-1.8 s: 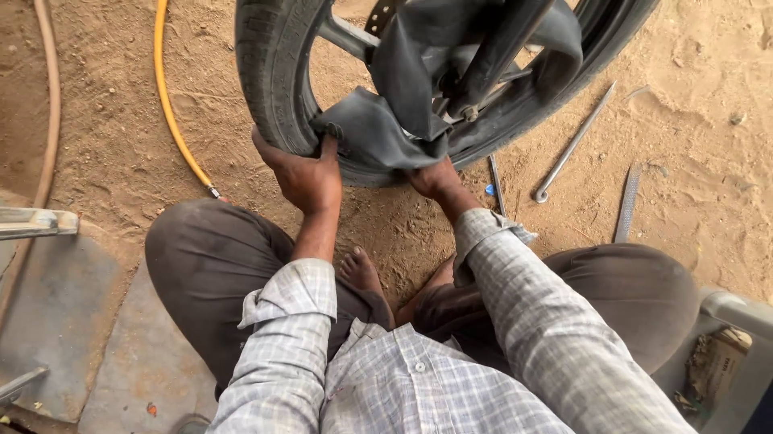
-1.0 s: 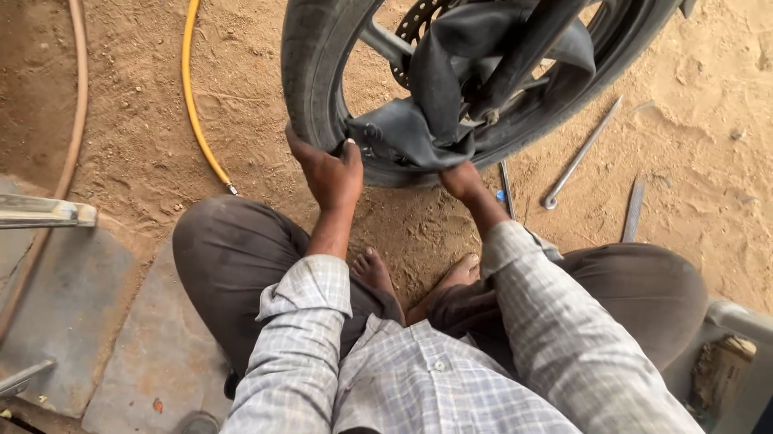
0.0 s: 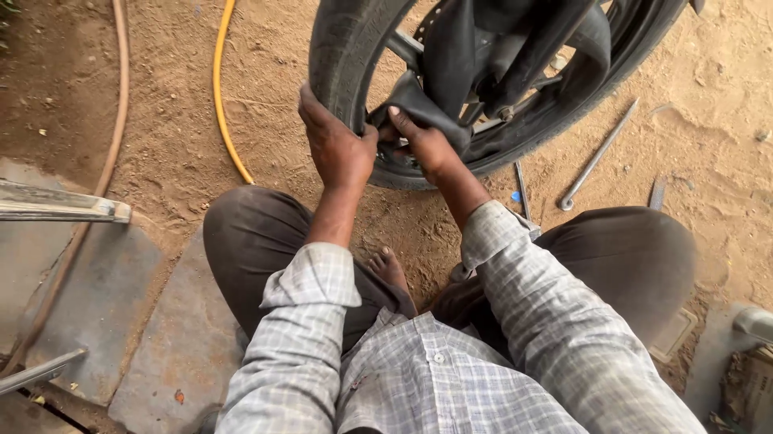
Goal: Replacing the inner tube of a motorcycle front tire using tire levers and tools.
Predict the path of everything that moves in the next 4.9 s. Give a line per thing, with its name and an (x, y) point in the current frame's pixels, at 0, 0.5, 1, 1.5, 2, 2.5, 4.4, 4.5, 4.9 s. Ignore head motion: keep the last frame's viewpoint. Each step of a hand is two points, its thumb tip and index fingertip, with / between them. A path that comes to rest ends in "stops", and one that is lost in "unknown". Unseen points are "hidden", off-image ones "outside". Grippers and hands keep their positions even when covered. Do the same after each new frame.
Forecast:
motorcycle front wheel with tire: (473, 72) (475, 73) (475, 78) (464, 74) (464, 74) (464, 74) hidden (433, 84) (441, 83)
black rubber inner tube: (449, 72) (443, 74) (433, 83) stops
metal rod with loop handle: (522, 190) (522, 190) (522, 190) (535, 207) (551, 215) (459, 203) (488, 132) stops
left hand: (367, 123)/(300, 81) (373, 127)/(302, 84) (380, 156)/(313, 130) (461, 231)/(451, 201) (465, 223)/(449, 203) (480, 176)/(476, 161) (499, 148)/(495, 154) stops
right hand: (392, 112)/(386, 120) (377, 132)/(373, 132) (420, 197)/(427, 188) (524, 218)/(534, 227) (544, 217)/(549, 214) (459, 196)/(455, 207) unknown

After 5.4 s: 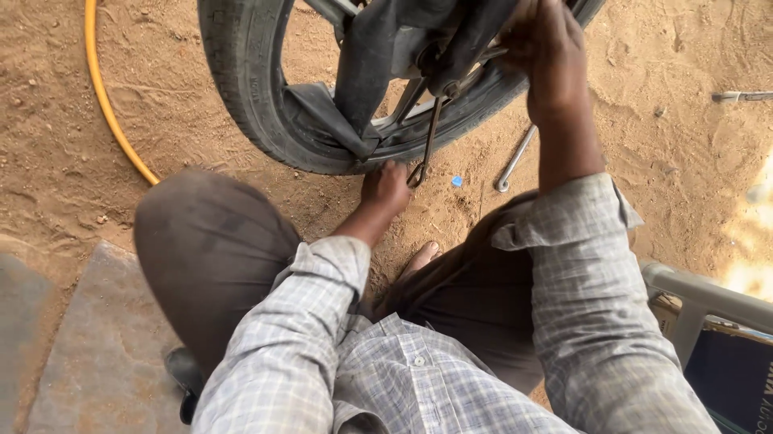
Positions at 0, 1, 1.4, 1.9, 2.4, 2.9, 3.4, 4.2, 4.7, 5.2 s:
motorcycle front wheel with tire: (386, 54) (392, 39) (387, 46) (367, 47) (388, 31) (366, 24) (360, 41) (377, 39) (363, 33) (379, 36)
black rubber inner tube: (366, 60) (381, 29) (383, 35) (347, 60) (383, 31) (355, 38) (331, 52) (348, 51) (334, 41) (344, 48)
left hand: (399, 189)/(397, 183) (420, 174)/(420, 127) (423, 188)/(416, 158) (387, 184)/(375, 144) (342, 109)/(302, 58) (396, 233)/(377, 198) (337, 142)/(329, 169) (339, 137)/(333, 169) (303, 182)/(298, 207) (284, 210)/(280, 228)
right hand: outside (475, 122)/(469, 106) (467, 144)/(473, 142) (447, 155)/(431, 134) (390, 166)/(378, 157) (474, 102)/(485, 109) (454, 85)/(468, 102) (487, 68)/(491, 70) (446, 126)/(417, 115) (449, 145)/(436, 124)

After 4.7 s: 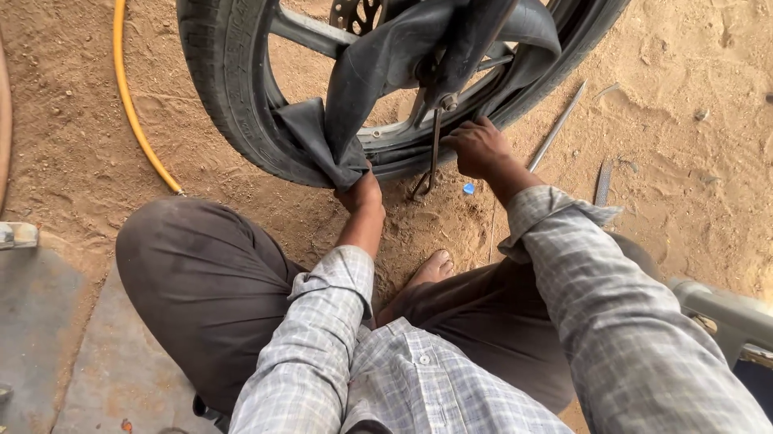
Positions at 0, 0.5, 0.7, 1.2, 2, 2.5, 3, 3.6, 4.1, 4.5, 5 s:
motorcycle front wheel with tire: (389, 66) (401, 71) (401, 79) (397, 85) (419, 71) (423, 75) (407, 83) (408, 90) (404, 96) (402, 96) (406, 80)
black rubber inner tube: (360, 75) (370, 80) (373, 78) (370, 84) (368, 47) (392, 70) (392, 70) (396, 85) (403, 83) (401, 84) (402, 90)
left hand: (329, 201)/(324, 224) (310, 226)/(306, 243) (354, 188)/(345, 208) (365, 174)/(354, 193) (420, 67)/(404, 67) (401, 131)/(397, 148) (355, 158)/(359, 200) (369, 192)/(359, 189) (372, 186)/(371, 180) stops
right hand: (468, 151)/(440, 140) (471, 169)/(460, 149) (442, 193)/(433, 186) (394, 182)/(385, 166) (386, 172)/(387, 168) (387, 172)/(390, 173) (381, 173)/(387, 173) (385, 176)/(393, 175) (423, 138)/(405, 161) (432, 145)/(405, 164) (424, 138)/(380, 137)

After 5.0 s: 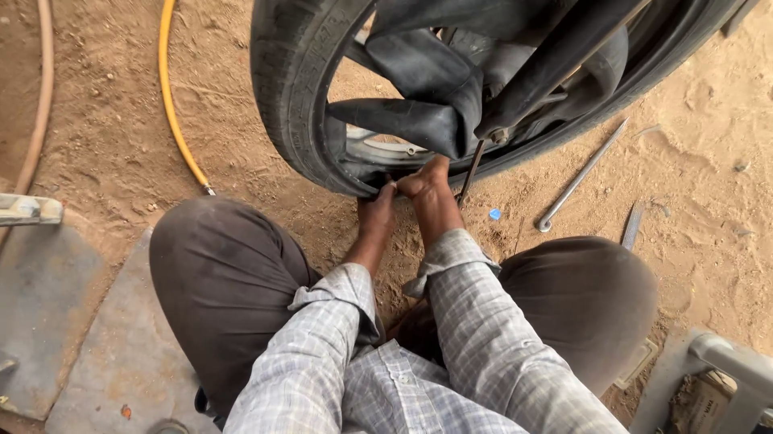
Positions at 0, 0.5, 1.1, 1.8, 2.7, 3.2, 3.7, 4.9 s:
motorcycle front wheel with tire: (459, 78) (455, 74) (447, 82) (424, 139) (449, 150) stops
black rubber inner tube: (441, 87) (437, 83) (437, 81) (452, 126) stops
left hand: (392, 183)/(385, 175) (391, 177)/(382, 170) (388, 175)/(378, 165) (399, 168)/(399, 164) (401, 213)/(378, 205) (338, 175)/(329, 181) unknown
right hand: (452, 138)/(407, 132) (450, 121)/(406, 128) (449, 135)/(426, 132) (439, 153)/(421, 157) (463, 234)/(469, 220) (468, 232)/(474, 216) (448, 209)/(453, 190) (402, 206)/(397, 191)

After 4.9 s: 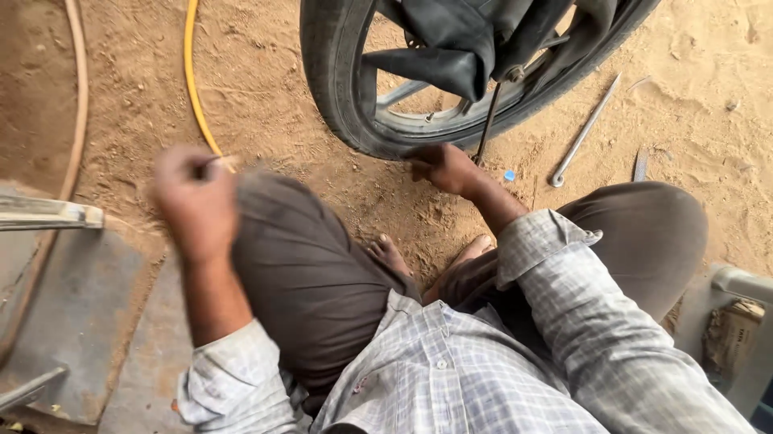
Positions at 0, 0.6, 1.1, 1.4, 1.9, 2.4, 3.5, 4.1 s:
motorcycle front wheel with tire: (465, 51) (465, 51) (450, 17) (453, 5) outside outside (452, 2) (443, 9)
small valve nut: (227, 160) (419, 137) (430, 120) (428, 118) (424, 115) (425, 116) (428, 116) hidden
left hand: (232, 168)/(222, 167) (416, 144)/(408, 133) (411, 166)/(406, 156) (411, 174)/(408, 166) (414, 174)/(409, 165) (414, 178)/(405, 169) (413, 172)/(406, 170) (401, 178)/(399, 167)
right hand: (408, 167)/(402, 156) (421, 148)/(416, 139) (430, 123)/(430, 118) (423, 119)/(429, 110) (424, 115)/(422, 108) (423, 116)/(422, 111) (428, 115)/(426, 111) (420, 118)/(421, 109)

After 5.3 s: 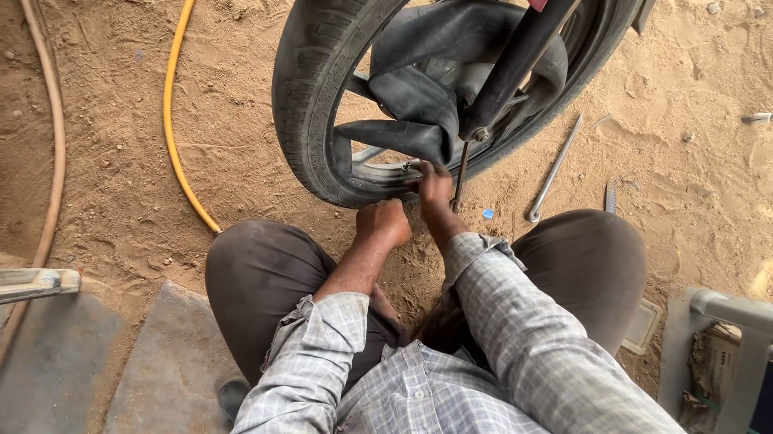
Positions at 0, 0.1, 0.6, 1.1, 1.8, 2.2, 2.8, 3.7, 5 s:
motorcycle front wheel with tire: (441, 87) (441, 87) (441, 88) (440, 89) (443, 85) (440, 85) (439, 84) (440, 83) (457, 73)
black rubber inner tube: (420, 96) (420, 96) (420, 96) (420, 96) (420, 96) (420, 96) (420, 96) (420, 96) (426, 82)
left hand: (398, 228)/(393, 217) (398, 229)/(392, 218) (398, 228)/(393, 218) (397, 228)/(391, 210) (386, 223)/(377, 182) (384, 223)/(375, 182) (382, 220)/(375, 182) (383, 221)/(374, 182) (353, 132)/(289, 127)
right hand: (424, 159)/(421, 158) (427, 164)/(425, 160) (418, 172)/(414, 167) (419, 173)/(415, 168) (420, 174)/(415, 168) (418, 177)/(412, 167) (417, 175)/(413, 168) (418, 176)/(411, 168) (422, 166)/(430, 151)

